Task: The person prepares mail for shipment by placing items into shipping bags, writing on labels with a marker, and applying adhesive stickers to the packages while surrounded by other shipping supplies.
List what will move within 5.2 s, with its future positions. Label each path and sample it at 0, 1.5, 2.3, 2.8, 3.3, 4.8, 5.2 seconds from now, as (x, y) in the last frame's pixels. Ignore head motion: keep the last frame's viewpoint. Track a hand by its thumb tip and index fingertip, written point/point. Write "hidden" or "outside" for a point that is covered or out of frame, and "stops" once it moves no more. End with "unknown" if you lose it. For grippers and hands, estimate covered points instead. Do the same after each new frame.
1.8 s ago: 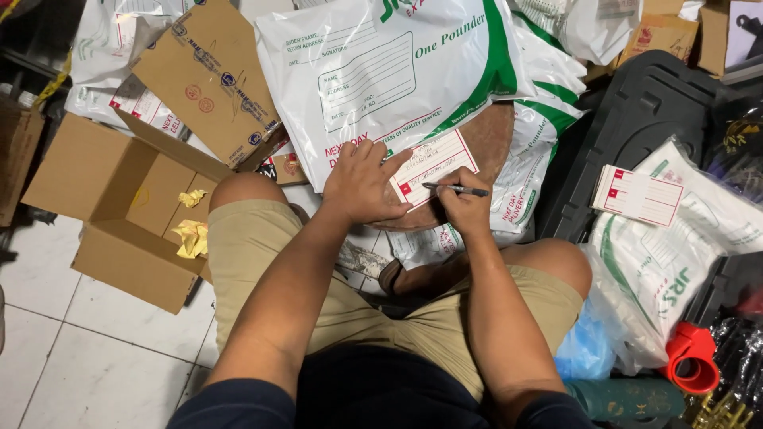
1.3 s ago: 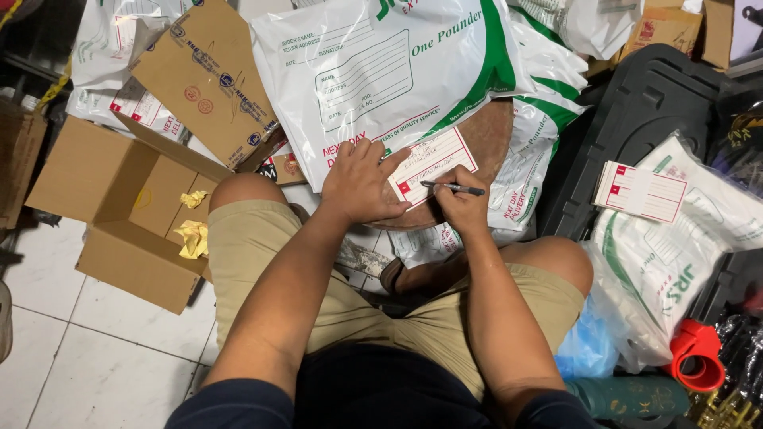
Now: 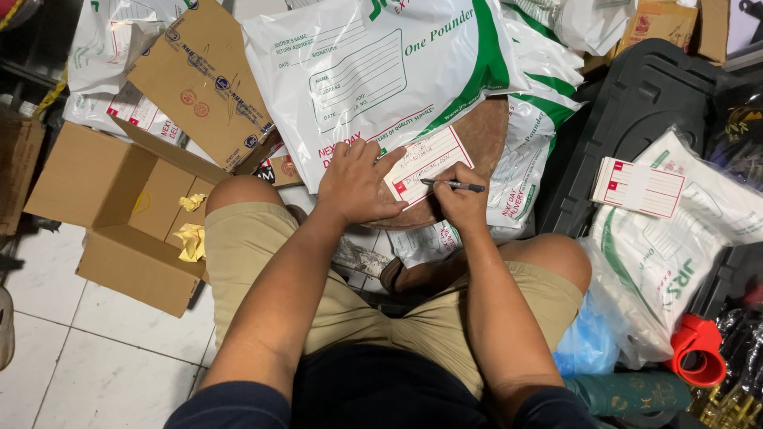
black marker pen: (453, 185) (464, 180) (465, 179) (469, 175) (484, 169) stops
right hand: (438, 182)/(438, 179) (449, 176)/(449, 171) (451, 176)/(449, 171) (454, 172)/(453, 167) (471, 164)/(471, 161) (458, 169)/(457, 164) (465, 165)/(464, 161)

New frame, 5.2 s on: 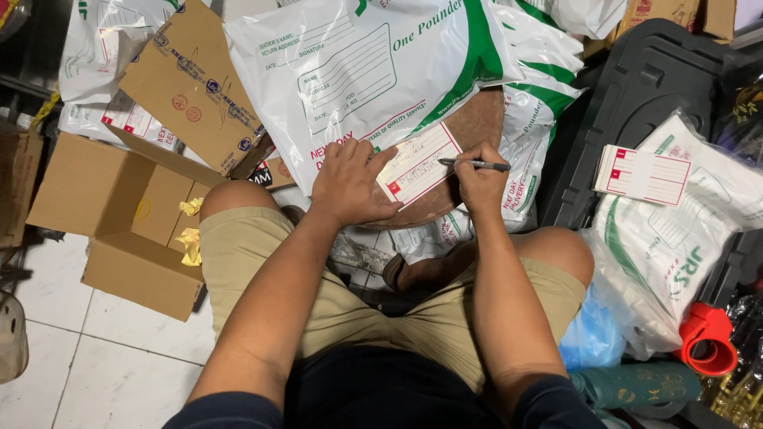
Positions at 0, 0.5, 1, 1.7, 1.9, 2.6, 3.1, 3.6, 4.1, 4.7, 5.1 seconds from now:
black marker pen: (475, 164) (472, 164) (473, 164) (474, 181) (454, 194) (449, 193) (460, 184) (456, 187) (450, 189) stops
right hand: (460, 160)/(460, 157) (456, 163)/(455, 158) (459, 162)/(457, 156) (455, 178)/(457, 171) (438, 194)/(438, 187) (434, 192)/(433, 184) (443, 182)/(441, 176) (437, 184)/(437, 180) (432, 188)/(431, 182) stops

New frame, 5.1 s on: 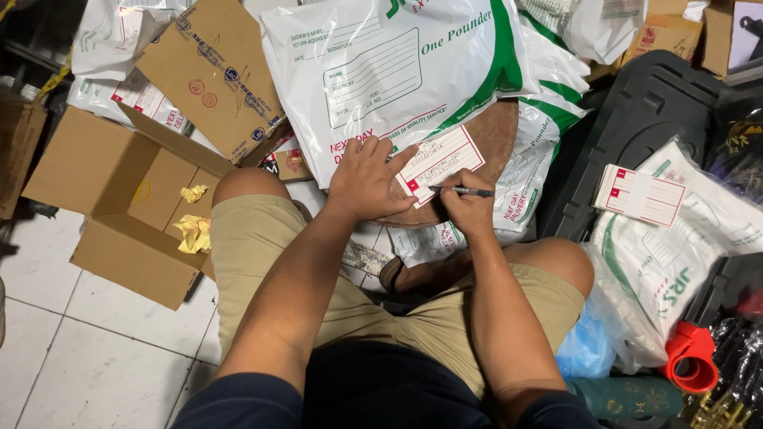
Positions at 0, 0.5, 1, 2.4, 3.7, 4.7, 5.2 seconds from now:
black marker pen: (461, 191) (465, 188) (469, 185) (472, 182) (484, 176) (487, 171) (497, 168)
right hand: (443, 188)/(441, 184) (449, 186)/(445, 181) (454, 181)/(451, 176) (457, 179)/(454, 174) (469, 172)/(466, 166) (471, 170)/(468, 163) (482, 163)/(479, 158)

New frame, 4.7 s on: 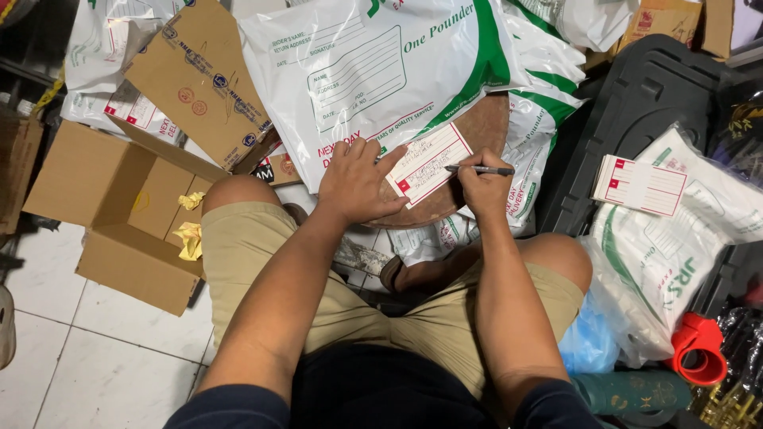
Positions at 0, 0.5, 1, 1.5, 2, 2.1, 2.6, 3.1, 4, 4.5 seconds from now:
black marker pen: (480, 169) (488, 165) (480, 166) (483, 165) (488, 164) (491, 162) (479, 165) (515, 160) (511, 228) (416, 243)
left hand: (407, 198)/(403, 147) (407, 197)/(403, 148) (407, 198)/(403, 148) (407, 197)/(401, 148) (406, 198)/(402, 147) (406, 197)/(402, 147) (407, 196)/(402, 147) (405, 197)/(404, 149) (369, 163)/(384, 148) (375, 179)/(376, 133)
right hand: (463, 168)/(460, 161) (474, 161)/(471, 156) (466, 165)/(463, 160) (470, 164)/(466, 156) (472, 163)/(469, 157) (475, 161)/(474, 155) (464, 165)/(462, 161) (499, 155)/(500, 156) (492, 195)/(497, 188) (413, 180)/(419, 174)

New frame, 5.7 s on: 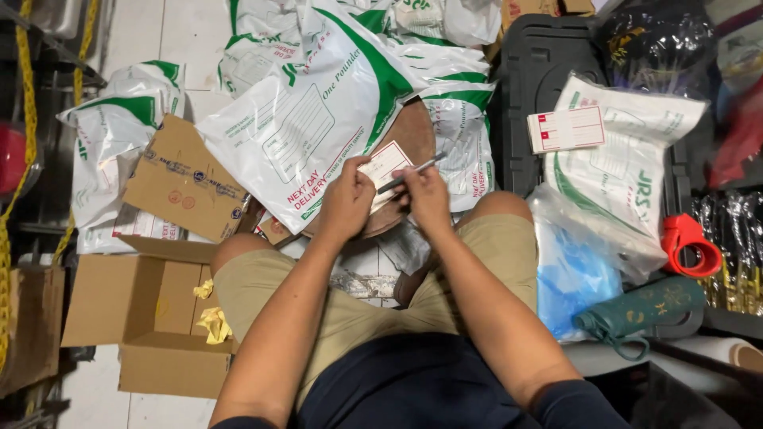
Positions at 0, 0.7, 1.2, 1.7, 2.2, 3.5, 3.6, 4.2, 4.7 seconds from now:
black marker pen: (411, 173) (417, 129) stops
red and white address label: (386, 170) (376, 196) (379, 203) (378, 186) (334, 138) (343, 146) (344, 146) (348, 172) (373, 158)
yellow label backing paper: hidden hidden hidden hidden hidden (321, 115) (322, 114) (344, 191) (320, 160)
left hand: (372, 188)/(373, 162) (363, 232)/(343, 195) (361, 240)/(344, 188) (337, 188)/(321, 182) (315, 139)/(314, 134) (351, 164)/(346, 164) (350, 164)/(344, 165) (348, 168)/(345, 168) (276, 157)/(285, 142)
right hand: (406, 170)/(403, 172) (419, 144)/(429, 139) (402, 202)/(412, 180) (419, 180)/(431, 162) (342, 155)/(341, 144) (352, 153)/(351, 148) (354, 151)/(352, 148) (360, 159)/(352, 154) (402, 153)/(400, 160)

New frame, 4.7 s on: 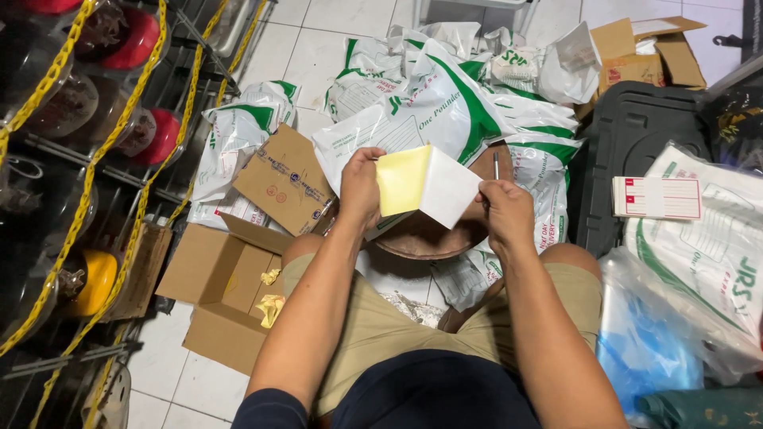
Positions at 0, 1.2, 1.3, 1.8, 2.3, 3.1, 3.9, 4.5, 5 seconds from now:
red and white address label: (451, 187) (475, 193) (473, 194) (461, 194) (432, 181) (420, 189) (378, 122) (373, 154) (372, 158)
yellow label backing paper: (403, 180) (223, 239) (229, 250) (257, 297) stops
left hand: (374, 168)/(384, 157) (212, 234)/(221, 238) (210, 239)/(210, 272) (216, 257)/(210, 255) (420, 196)/(411, 186) (406, 173)/(403, 174) (337, 131)/(342, 132) (344, 163)/(346, 165) (353, 173)/(349, 172)
right hand: (483, 185)/(479, 191) (500, 187)/(493, 187) (496, 187)/(490, 189) (481, 185)/(477, 188) (452, 178)/(450, 184) (430, 176)/(434, 184) (410, 110)/(416, 113) (392, 145)/(400, 142) (387, 150)/(396, 138)

